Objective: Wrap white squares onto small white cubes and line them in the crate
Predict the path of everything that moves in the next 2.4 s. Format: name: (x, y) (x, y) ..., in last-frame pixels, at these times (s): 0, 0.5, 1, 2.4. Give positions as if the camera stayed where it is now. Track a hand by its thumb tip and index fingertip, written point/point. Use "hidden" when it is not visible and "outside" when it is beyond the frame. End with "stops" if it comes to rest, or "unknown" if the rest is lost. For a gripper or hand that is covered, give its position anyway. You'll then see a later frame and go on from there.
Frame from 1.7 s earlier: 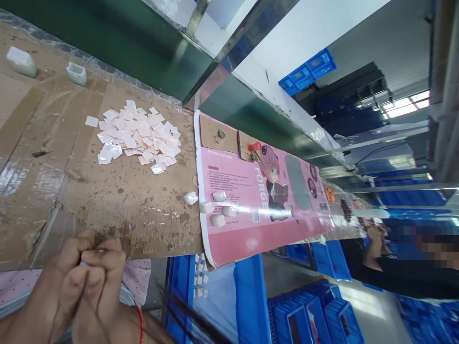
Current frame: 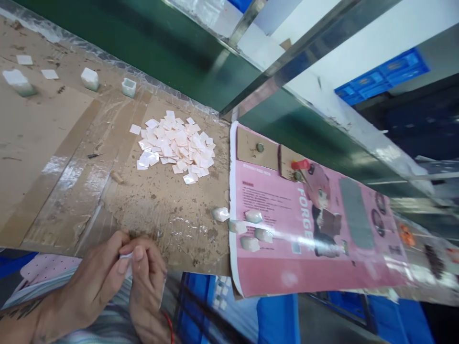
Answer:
thin white square: (126, 257) hidden hidden (139, 242)
small white cube with yellow centre: hidden outside outside (132, 225)
left hand: (126, 253)/(130, 255) (45, 162)/(33, 146) (8, 151)/(11, 140) (123, 245)/(125, 233)

